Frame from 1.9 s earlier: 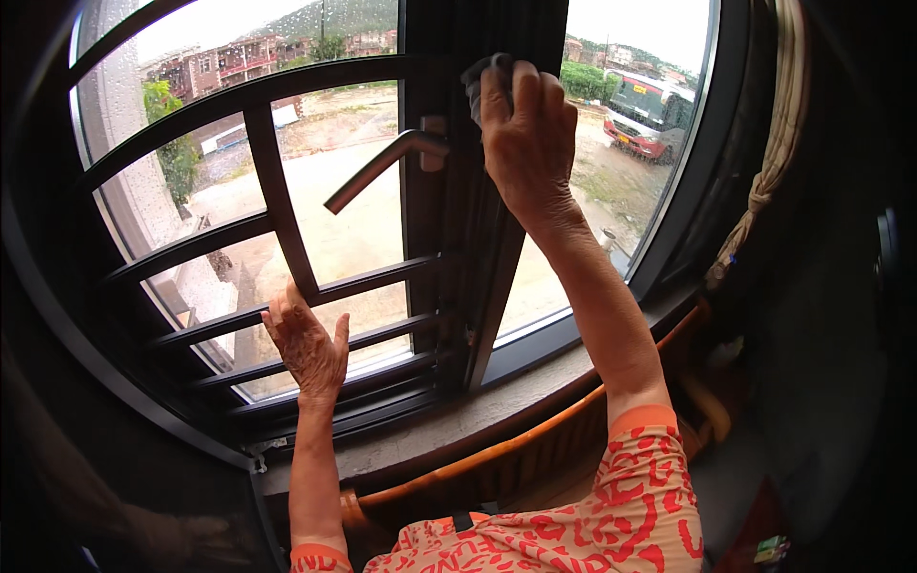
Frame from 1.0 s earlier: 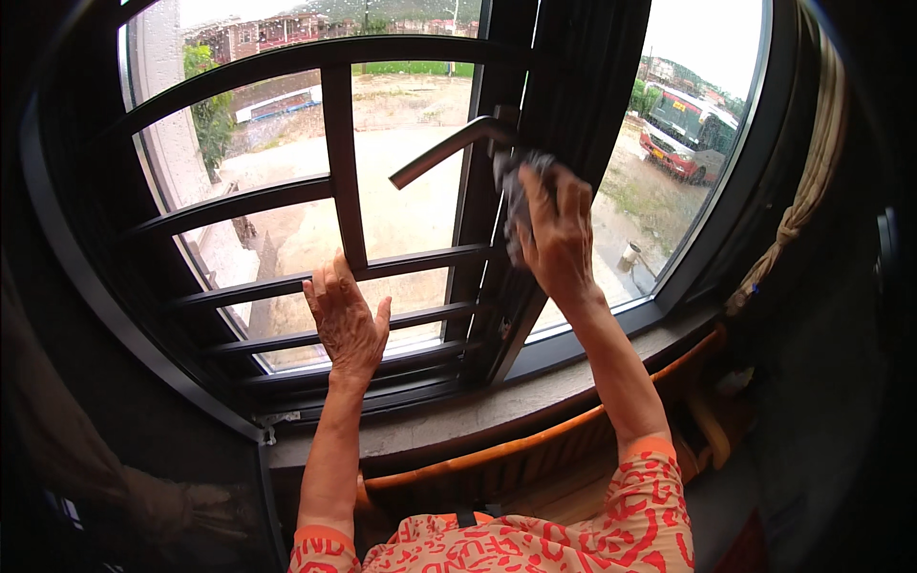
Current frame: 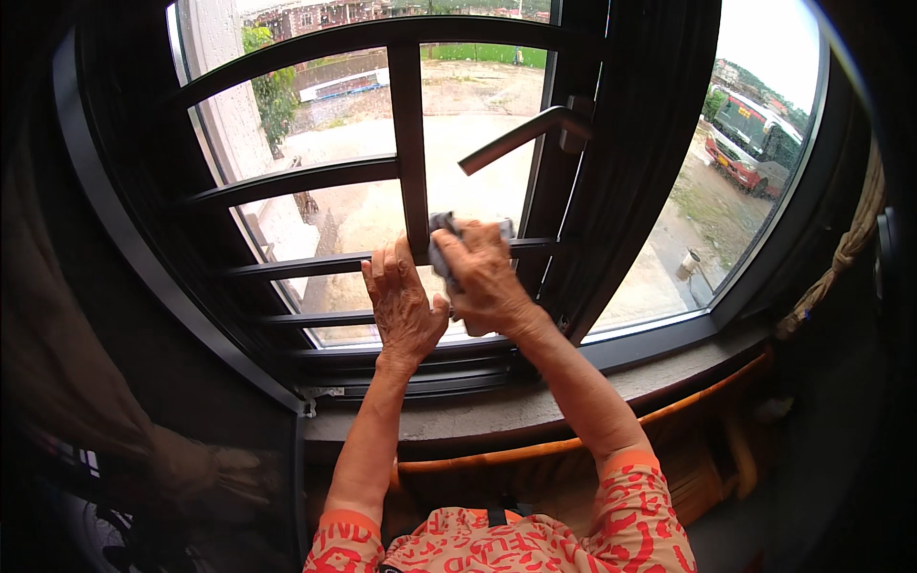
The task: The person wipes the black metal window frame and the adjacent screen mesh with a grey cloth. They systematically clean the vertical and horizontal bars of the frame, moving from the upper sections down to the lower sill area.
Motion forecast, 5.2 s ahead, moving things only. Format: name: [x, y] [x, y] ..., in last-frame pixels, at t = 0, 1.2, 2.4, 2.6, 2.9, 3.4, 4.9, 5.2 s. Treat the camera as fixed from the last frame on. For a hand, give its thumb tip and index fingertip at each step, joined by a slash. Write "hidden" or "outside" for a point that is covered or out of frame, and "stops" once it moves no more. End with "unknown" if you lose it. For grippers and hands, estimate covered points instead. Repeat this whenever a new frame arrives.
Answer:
grey cloth: [451, 246] [606, 140] [564, 62] [593, 79] [580, 136] [508, 131] [592, 159] [611, 145]
left hand: [437, 295]/[404, 236] [431, 290]/[400, 240] [440, 289]/[405, 237] [438, 291]/[403, 239] [435, 290]/[401, 241] [437, 289]/[401, 237] [506, 149]/[494, 145] [500, 149]/[490, 147]
right hand: [448, 282]/[439, 233] [604, 167]/[606, 144] [569, 70]/[563, 17] [602, 103]/[589, 47] [583, 143]/[579, 99] [481, 166]/[475, 153] [589, 182]/[600, 131] [619, 171]/[621, 120]

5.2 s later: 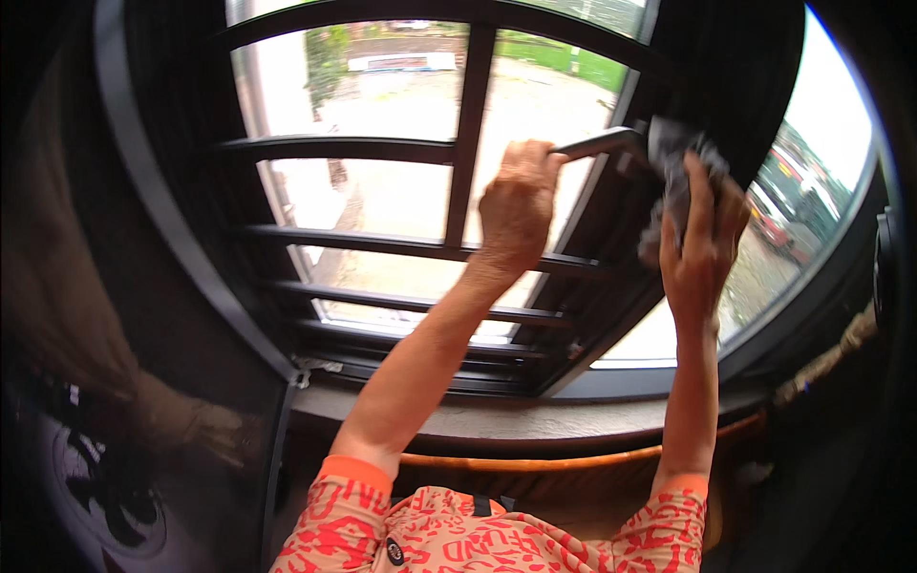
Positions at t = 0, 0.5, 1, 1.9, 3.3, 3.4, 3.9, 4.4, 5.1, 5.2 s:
grey cloth: [672, 179] [654, 190] [590, 286] [467, 178] [465, 251] [443, 250] [323, 238] [270, 240] [295, 235] [274, 234]
left hand: [558, 156]/[548, 152] [553, 157]/[538, 148] [490, 218]/[466, 183] [454, 249]/[454, 216] [382, 268]/[359, 224] [363, 274]/[338, 232] [302, 317]/[290, 286] [291, 335]/[287, 313] [304, 345]/[305, 327] [305, 348]/[306, 331]
right hand: [672, 207]/[688, 157] [647, 215]/[654, 193] [592, 301]/[601, 262] [468, 218]/[455, 174] [464, 253]/[463, 228] [443, 259]/[442, 240] [313, 255]/[309, 240] [283, 246]/[278, 225] [313, 253]/[296, 234] [291, 254]/[281, 234]

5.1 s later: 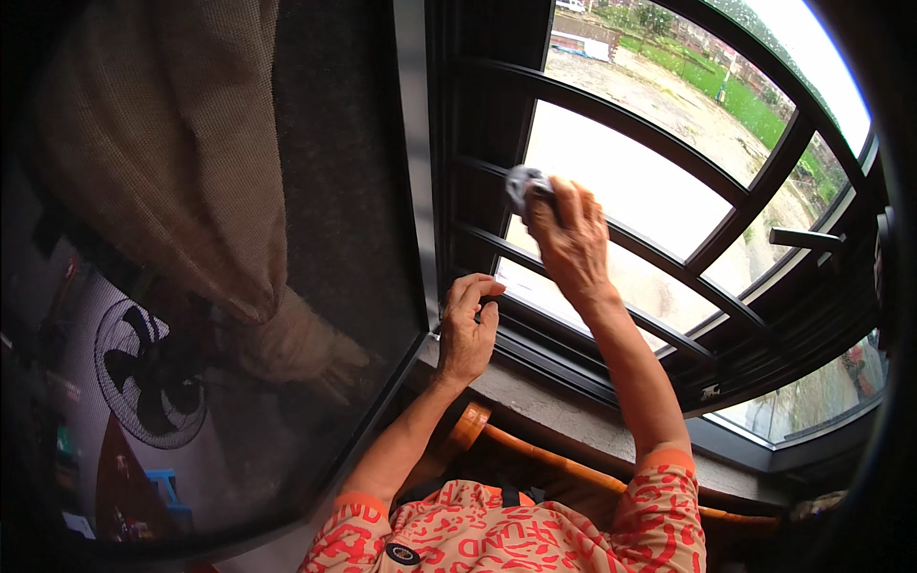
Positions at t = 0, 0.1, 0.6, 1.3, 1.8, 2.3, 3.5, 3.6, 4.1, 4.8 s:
grey cloth: [527, 191] [502, 180] [593, 226] [661, 288] [728, 213] [813, 142] [838, 176] [824, 152] [814, 133] [802, 126]
left hand: [491, 305]/[500, 288] [490, 309]/[499, 293] [531, 328]/[541, 315] [572, 364]/[579, 354] [616, 297]/[623, 274] [630, 277]/[640, 242] [626, 285]/[642, 248] [631, 286]/[645, 248] stops
right hand: [539, 216]/[532, 191] [514, 208]/[512, 184] [599, 252]/[605, 218] [665, 304]/[671, 292] [727, 234]/[740, 190] [809, 146]/[826, 104] [838, 174]/[848, 139] [822, 152]/[833, 116] [811, 129]/[819, 92] [804, 124]/[812, 91]

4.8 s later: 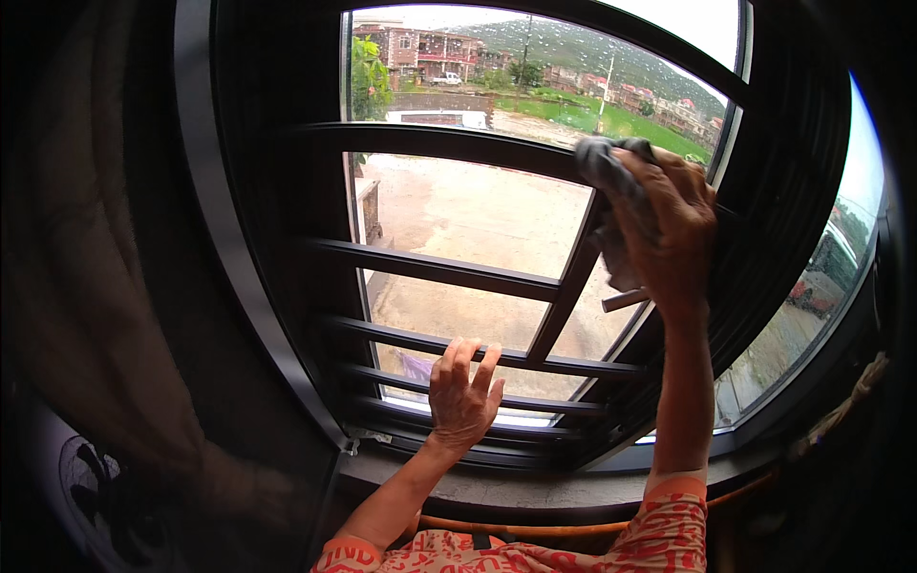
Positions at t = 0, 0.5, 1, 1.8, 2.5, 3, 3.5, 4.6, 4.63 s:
grey cloth: [613, 196] [599, 186] [500, 168] [429, 158] [520, 170] [601, 196] [602, 230] [531, 190] [517, 228]
right hand: [618, 190]/[622, 154] [599, 184]/[593, 146] [499, 166]/[481, 158] [426, 149]/[411, 133] [531, 174]/[529, 125] [606, 194]/[606, 155] [608, 248]/[618, 204] [526, 192]/[510, 155] [530, 190]/[515, 154]

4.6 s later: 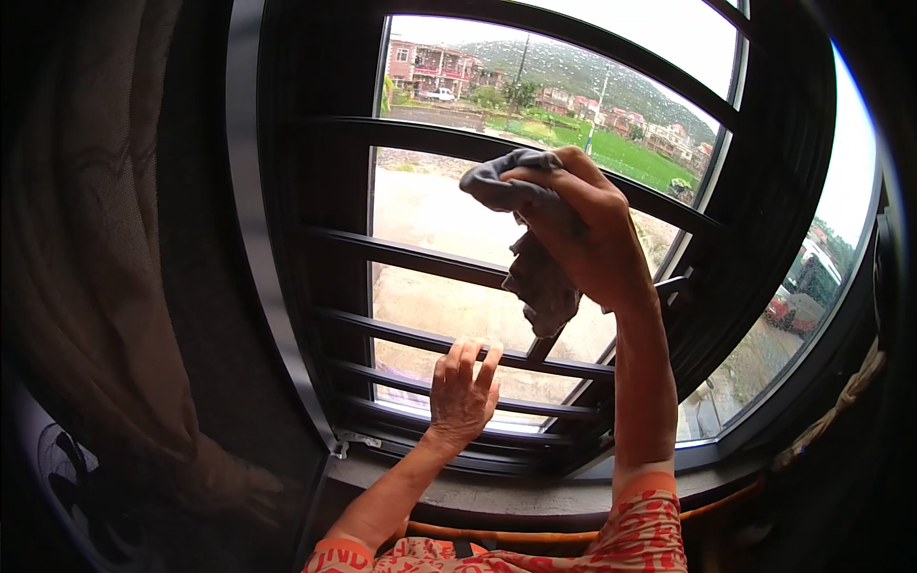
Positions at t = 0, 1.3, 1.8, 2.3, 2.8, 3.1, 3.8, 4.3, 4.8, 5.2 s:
grey cloth: [533, 229] [508, 168] [501, 168] [388, 150] [350, 148] [303, 138] [319, 245] [312, 229] [308, 180] [331, 206]
left hand: [495, 387]/[499, 349] [496, 391]/[500, 351] [453, 359]/[425, 320] [444, 353]/[421, 327] [440, 353]/[420, 327] [439, 352]/[416, 324] [344, 382]/[309, 360] [322, 385]/[279, 353] [330, 387]/[282, 354] [331, 388]/[283, 353]
right hand: [546, 196]/[536, 161] [512, 167]/[502, 124] [501, 169]/[494, 131] [390, 129]/[374, 112] [340, 136]/[329, 137] [315, 144]/[297, 118] [316, 285]/[312, 272] [315, 267]/[305, 244] [319, 211]/[320, 193] [340, 226]/[339, 204]

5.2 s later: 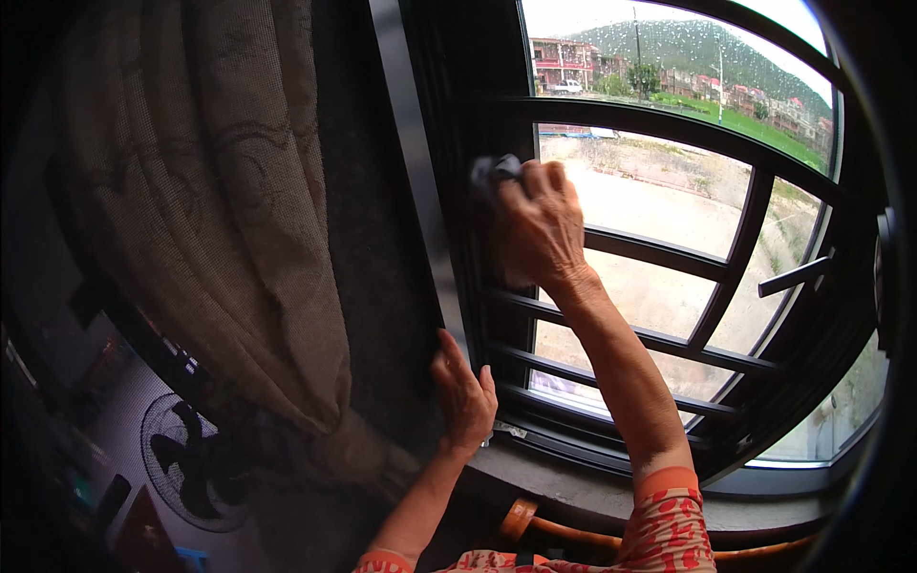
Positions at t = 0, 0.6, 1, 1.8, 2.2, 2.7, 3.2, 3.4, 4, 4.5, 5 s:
grey cloth: [494, 186] [530, 177] [502, 201] [528, 186] [569, 195] [658, 196] [553, 178] [536, 192] [663, 244] [564, 224] [488, 211]
left hand: [486, 371]/[442, 333] [490, 366]/[443, 331] [488, 368]/[439, 331] [489, 367]/[443, 330] [486, 368]/[438, 328] [485, 372]/[439, 327] [491, 372]/[441, 330] [489, 371]/[439, 330] [529, 379]/[502, 335] [559, 364]/[534, 311] [552, 360]/[532, 304]
right hand: [505, 206]/[503, 184] [540, 181]/[536, 138] [509, 222]/[508, 191] [536, 207]/[539, 183] [590, 194]/[582, 154] [671, 192]/[696, 159] [543, 203]/[560, 140] [542, 211]/[545, 183] [678, 248]/[682, 231] [571, 235]/[571, 203] [505, 226]/[494, 198]

